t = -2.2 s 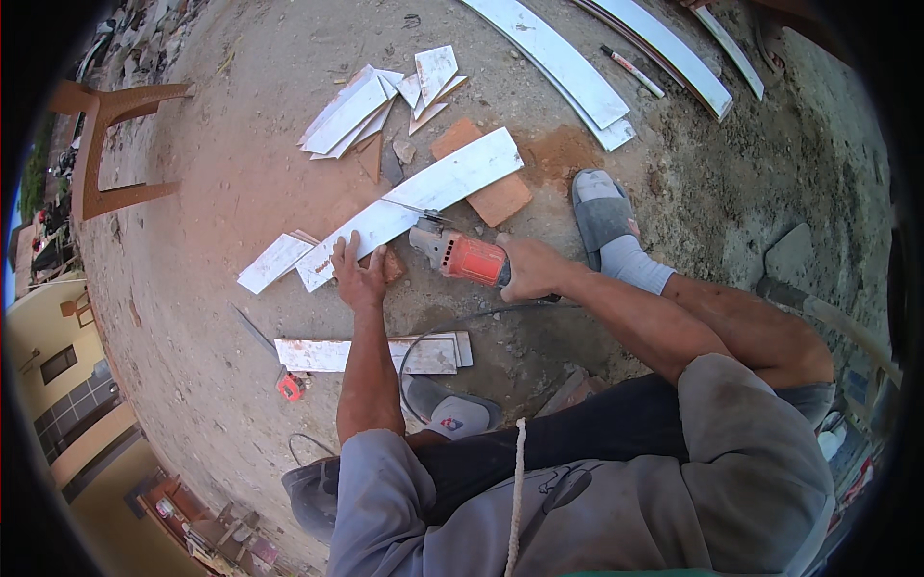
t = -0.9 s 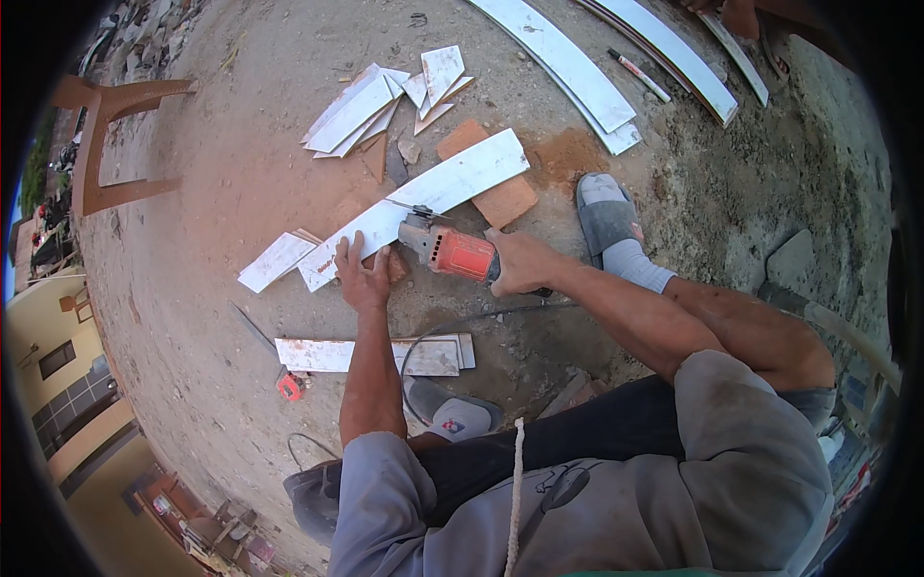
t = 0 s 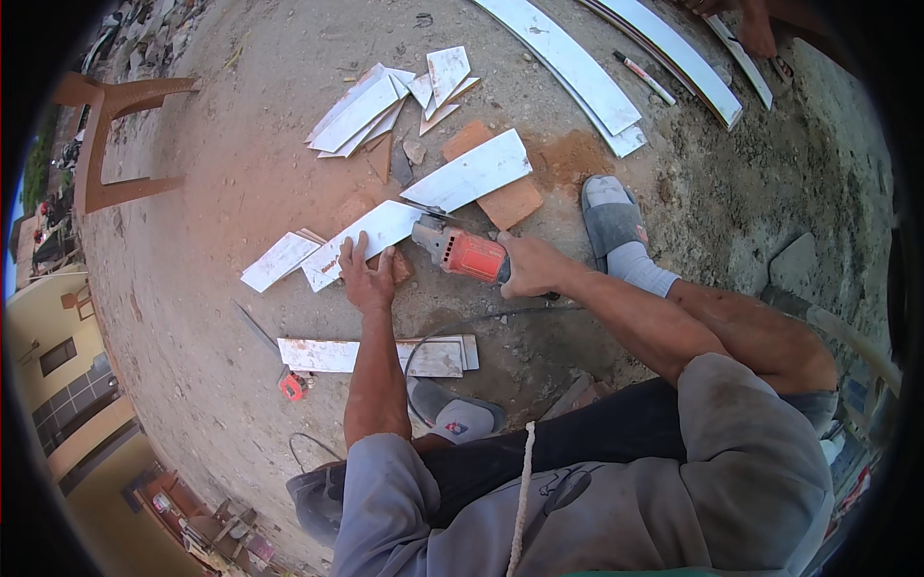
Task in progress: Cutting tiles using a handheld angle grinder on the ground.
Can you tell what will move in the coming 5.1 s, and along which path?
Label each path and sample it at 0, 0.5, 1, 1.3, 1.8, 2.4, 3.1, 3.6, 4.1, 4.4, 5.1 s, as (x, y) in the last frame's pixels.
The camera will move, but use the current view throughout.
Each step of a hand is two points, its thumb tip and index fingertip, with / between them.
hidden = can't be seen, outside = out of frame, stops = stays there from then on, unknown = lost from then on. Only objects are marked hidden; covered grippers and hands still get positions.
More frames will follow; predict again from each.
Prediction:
red angle grinder: (465, 252) (436, 243) (425, 242) (440, 247) (431, 246) (440, 248) (400, 197) (391, 213) (400, 229) (410, 215) (407, 227)
white tile strip with angled end: (360, 242) (356, 244) (354, 244) (354, 243) (355, 244) (353, 244) (377, 244) (364, 296) (395, 277) (387, 250) (368, 253)
left hand: (391, 250)/(362, 233) (389, 254)/(363, 234) (386, 257)/(364, 235) (390, 252)/(362, 234) (390, 254)/(363, 235) (390, 251)/(362, 234) (409, 238)/(417, 230) (376, 324)/(403, 327) (355, 294)/(356, 309) (341, 263)/(332, 277) (333, 278)/(339, 275)
right hand: (507, 289)/(505, 247) (481, 278)/(481, 239) (468, 277)/(468, 238) (484, 284)/(485, 246) (476, 281)/(475, 242) (486, 287)/(485, 242) (449, 251)/(444, 198) (439, 268)/(427, 209) (451, 278)/(448, 226) (449, 266)/(448, 217) (445, 273)/(449, 228)

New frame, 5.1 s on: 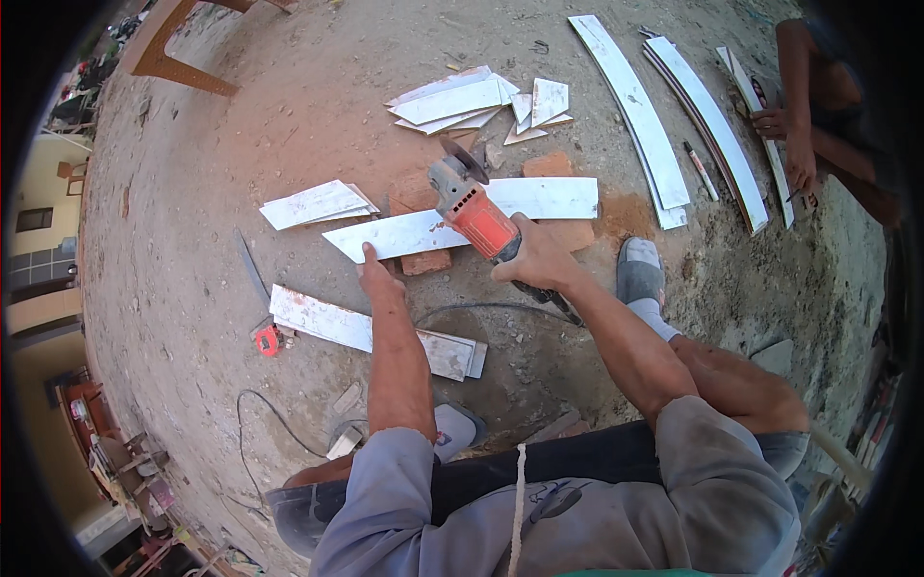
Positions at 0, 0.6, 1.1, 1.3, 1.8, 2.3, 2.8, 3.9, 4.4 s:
red angle grinder: (478, 218) (455, 242) stops
left hand: (365, 244)/(369, 244) (387, 230)/(376, 227) stops
right hand: (501, 272)/(512, 234) (484, 290)/(494, 259) stops

